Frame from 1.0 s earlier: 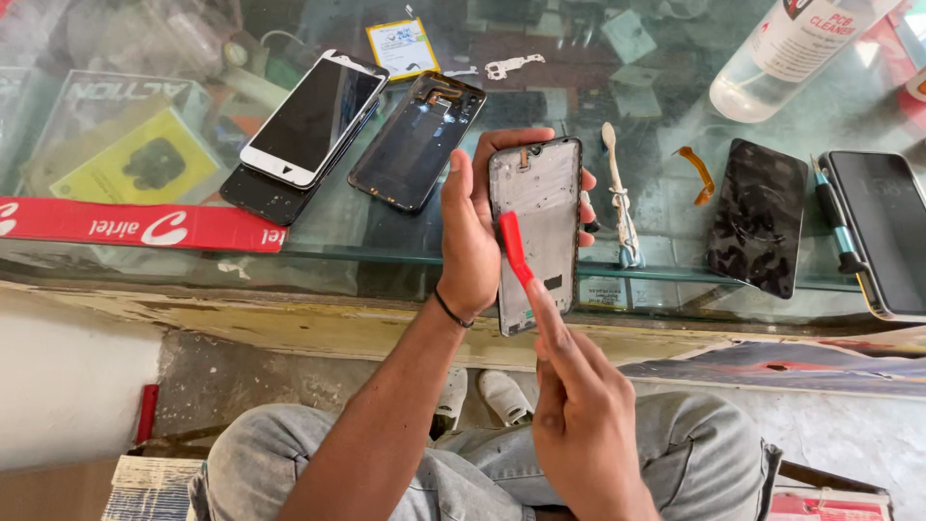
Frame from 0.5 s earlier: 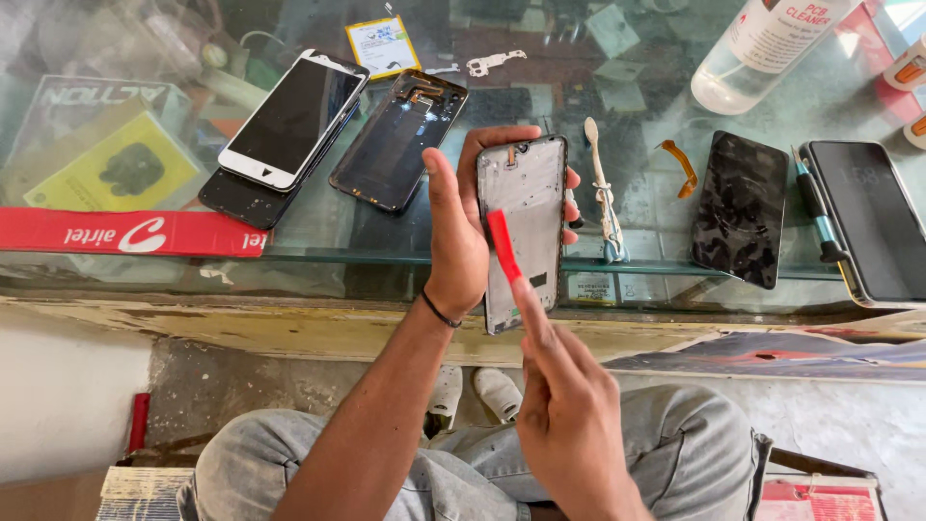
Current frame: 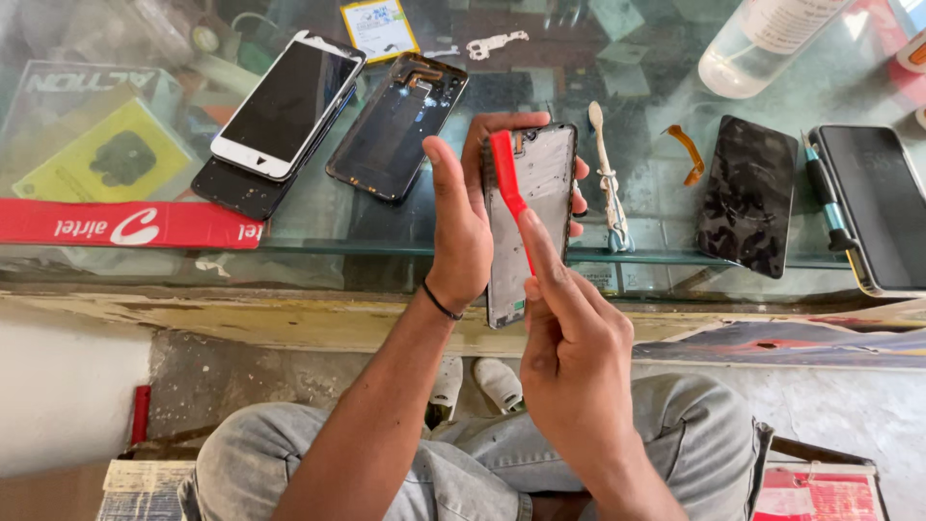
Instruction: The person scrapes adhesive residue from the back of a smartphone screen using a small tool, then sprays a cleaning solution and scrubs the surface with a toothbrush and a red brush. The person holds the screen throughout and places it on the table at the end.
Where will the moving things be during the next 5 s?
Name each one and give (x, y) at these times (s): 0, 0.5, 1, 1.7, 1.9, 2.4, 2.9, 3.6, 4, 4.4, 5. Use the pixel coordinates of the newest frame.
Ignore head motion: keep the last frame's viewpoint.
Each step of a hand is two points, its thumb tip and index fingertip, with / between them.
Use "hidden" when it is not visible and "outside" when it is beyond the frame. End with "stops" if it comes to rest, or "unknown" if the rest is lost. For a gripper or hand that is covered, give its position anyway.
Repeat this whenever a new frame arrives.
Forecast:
red wire brush: (518, 210) (515, 203) (505, 253) (562, 232) (541, 234) (549, 179) (561, 193) (503, 255) (504, 235) (503, 256) (531, 247)
left hand: (419, 143)/(536, 127) (417, 149)/(531, 121) (403, 144)/(522, 126) (398, 145)/(516, 132) (396, 146)/(514, 134) (404, 149)/(522, 128) (402, 151)/(519, 126) (401, 148)/(521, 128) (400, 147)/(521, 120) (397, 151)/(515, 119) (412, 150)/(520, 127)
right hand: (543, 313)/(531, 236) (534, 304)/(530, 233) (530, 322)/(518, 236) (557, 325)/(555, 252) (571, 283)/(581, 215) (554, 284)/(545, 209) (562, 283)/(559, 210) (526, 320)/(520, 250) (527, 310)/(522, 238) (543, 323)/(524, 241) (551, 311)/(545, 239)

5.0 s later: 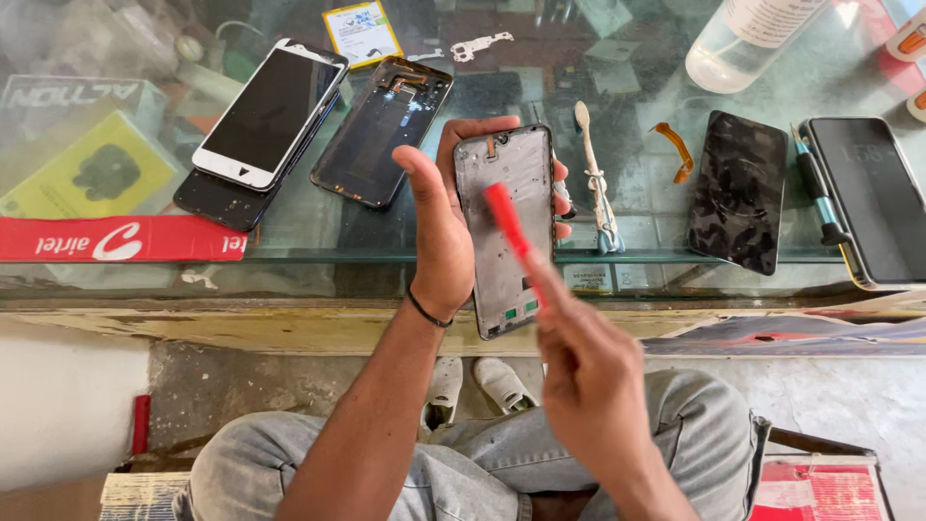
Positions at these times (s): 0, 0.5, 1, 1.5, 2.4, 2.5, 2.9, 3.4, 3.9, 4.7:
grey metal phone frame: (506, 229) (490, 220) (503, 208) (515, 203) (515, 203) (515, 203) (515, 203) (515, 203) hidden hidden
red wire brush: (522, 250) (708, 327) (806, 359) (841, 316) (736, 363) (708, 359) (736, 245) (665, 182) stops
black smartphone screen panel: (738, 191) (738, 191) (738, 191) (740, 193) (536, 246) (529, 247) (415, 189) (421, 223) (513, 214) (506, 213)
left hand: (397, 156)/(508, 129) (486, 140)/(487, 106) (489, 133)/(492, 108) (454, 240)/(441, 214) (443, 191)/(509, 133) (440, 179)/(565, 157) (331, 134)/(445, 112) (342, 167)/(450, 141) (449, 160)/(502, 147) (481, 304)/(464, 240)
right hand: (544, 313)/(535, 242) (682, 392)/(717, 338) (739, 352)/(710, 373) (780, 248)/(790, 320) (598, 335)/(632, 389) (579, 340)/(615, 391) (685, 306)/(717, 249) (660, 223)/(673, 194) (584, 304)/(580, 270) (558, 280)/(565, 258)

